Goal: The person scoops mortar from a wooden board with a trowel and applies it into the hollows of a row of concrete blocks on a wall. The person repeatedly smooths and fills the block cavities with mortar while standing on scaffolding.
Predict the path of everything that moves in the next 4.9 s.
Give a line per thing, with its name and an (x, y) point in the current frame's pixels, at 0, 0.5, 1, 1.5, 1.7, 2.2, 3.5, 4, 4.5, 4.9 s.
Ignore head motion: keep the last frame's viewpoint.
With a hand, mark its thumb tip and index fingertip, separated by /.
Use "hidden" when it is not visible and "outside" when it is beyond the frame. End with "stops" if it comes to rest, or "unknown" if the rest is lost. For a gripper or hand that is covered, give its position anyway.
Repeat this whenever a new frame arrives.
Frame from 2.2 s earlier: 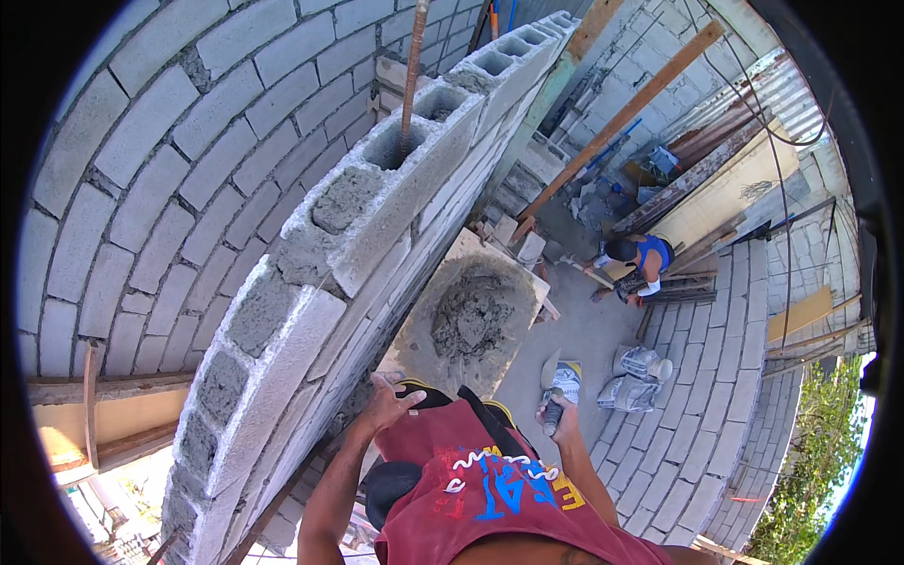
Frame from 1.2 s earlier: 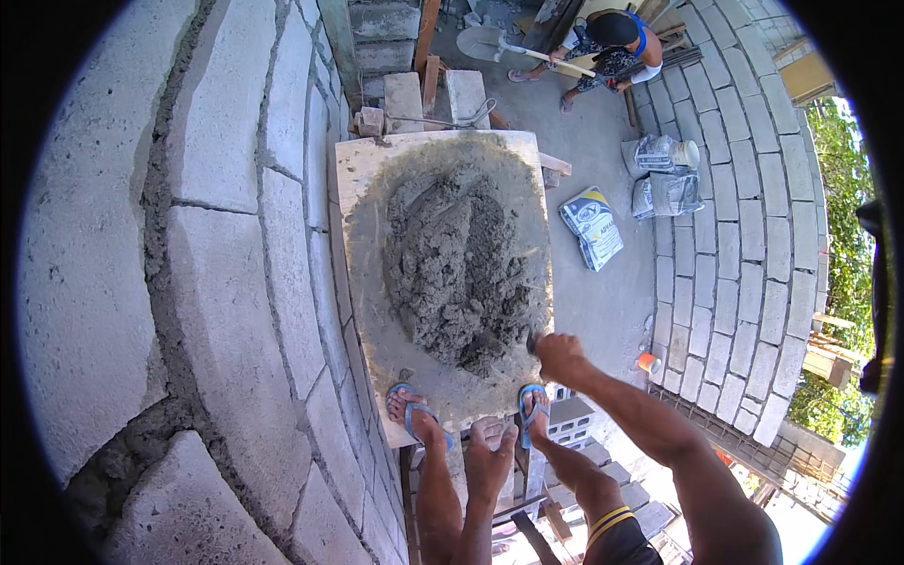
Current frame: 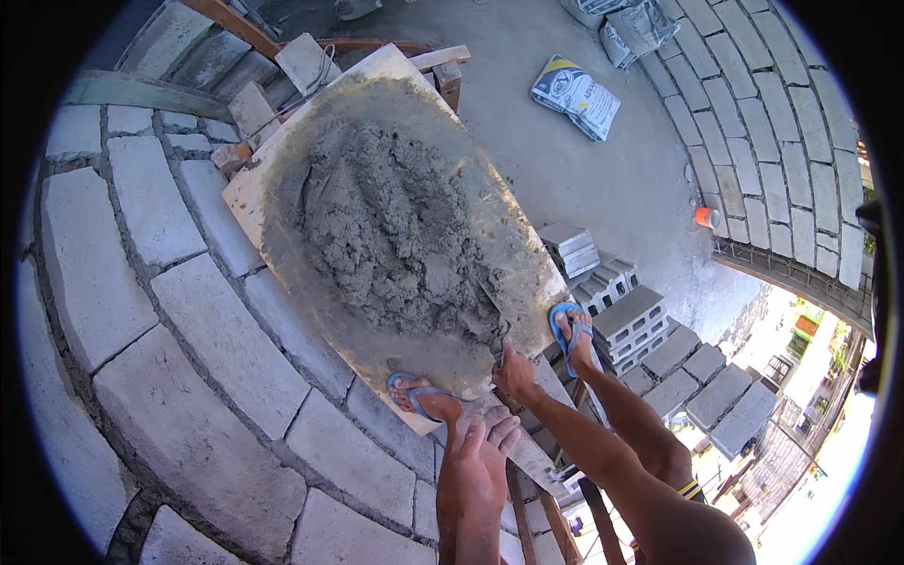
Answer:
metal masonry trowel: (499, 325) (510, 379) (501, 312) outside hidden hidden hidden hidden hidden hidden
left hand: (471, 418)/(482, 401) (455, 412)/(465, 398) (434, 404)/(439, 387) (369, 454)/(370, 443) (398, 514)/(399, 505) (436, 557)/(435, 548) (422, 564)/(420, 555) (421, 556)/(419, 546) (418, 550)/(413, 540) (425, 558)/(417, 548)
right hand: (498, 370)/(507, 344) (479, 385)/(480, 386) (500, 361)/(504, 357) outside unknown

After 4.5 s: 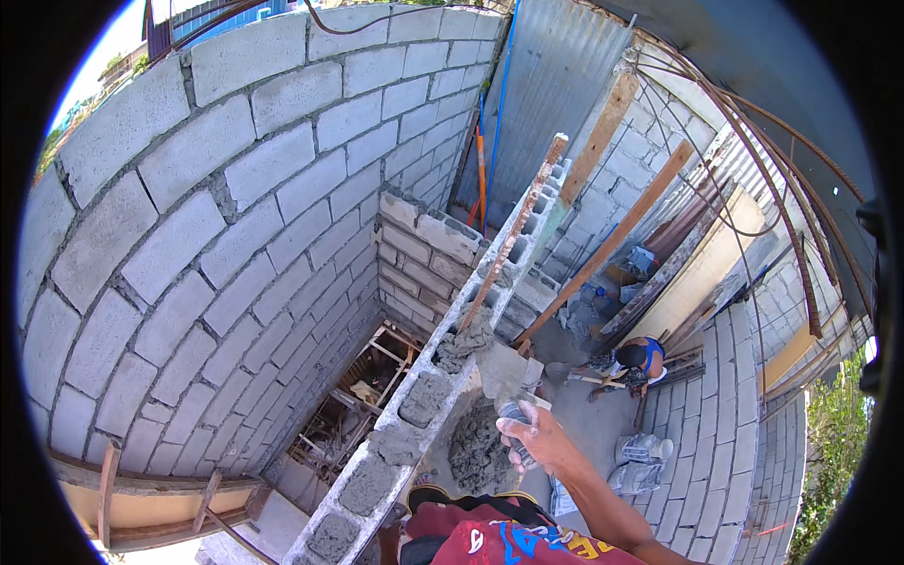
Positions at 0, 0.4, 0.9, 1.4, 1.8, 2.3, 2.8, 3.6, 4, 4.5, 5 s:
metal masonry trowel: (506, 386) (557, 329) (493, 387) (483, 351) (482, 342) (503, 334) (522, 351) (532, 326) (516, 335) (522, 294) (516, 336)
left hand: (402, 517)/(397, 515) (411, 520)/(405, 516) (405, 526)/(405, 526) (410, 525)/(407, 526) (412, 535)/(410, 534) (413, 537)/(409, 535) (415, 530)/(410, 532) (408, 525)/(406, 523) (404, 527)/(401, 524) (400, 524)/(396, 520) (395, 527)/(394, 529)
right hand: (501, 423)/(505, 422) (558, 389)/(570, 358) (488, 427)/(493, 427) (548, 379)/(542, 366) (542, 351)/(532, 344) (566, 358)/(550, 342) (591, 364)/(565, 350) (581, 352)/(574, 327) (538, 364)/(538, 353) (550, 308)/(549, 297) (553, 379)/(551, 358)

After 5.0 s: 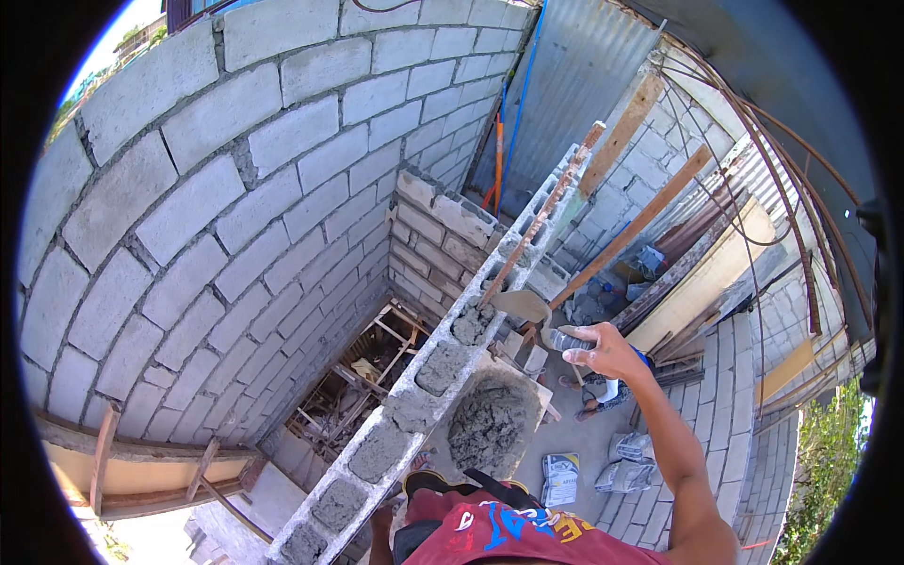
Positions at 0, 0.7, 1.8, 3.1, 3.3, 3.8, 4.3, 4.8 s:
metal masonry trowel: (534, 314) (504, 307) (561, 420) (482, 465) (501, 476) (485, 500) (490, 469) (480, 477)
left hand: (393, 502)/(392, 505) (393, 491)/(396, 496) (465, 468)/(460, 468) (474, 472)/(468, 471) (473, 477)/(467, 479) (484, 483)/(479, 487) stops
right hand: (567, 357)/(565, 337) (546, 333)/(543, 325) (559, 443)/(560, 441) (482, 467)/(476, 483) (501, 482)/(491, 490) (468, 506)/(473, 510) (474, 479)/(484, 481) (476, 484)/(470, 491)

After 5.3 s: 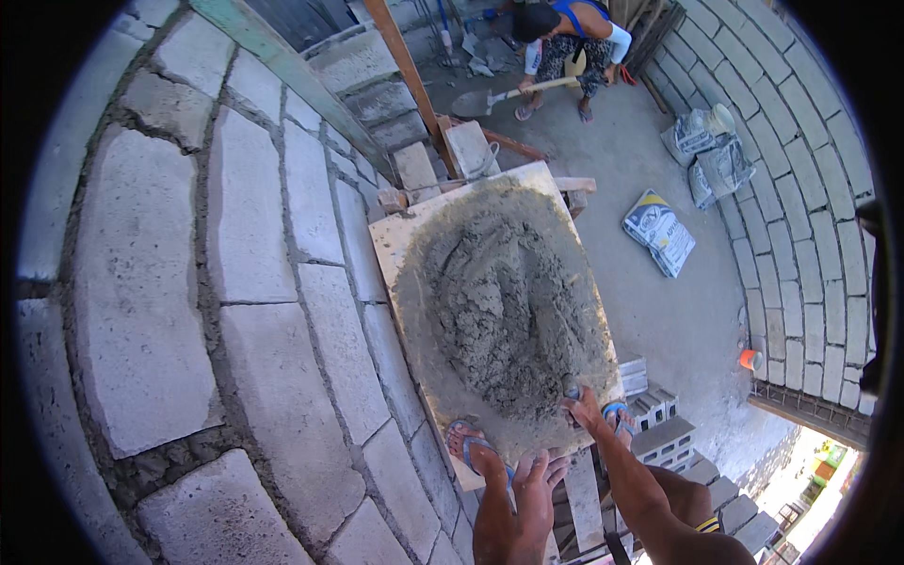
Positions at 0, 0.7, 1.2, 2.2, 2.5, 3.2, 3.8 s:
left hand: (539, 457)/(544, 450) (415, 516)/(421, 509) (213, 550)/(225, 531) unknown

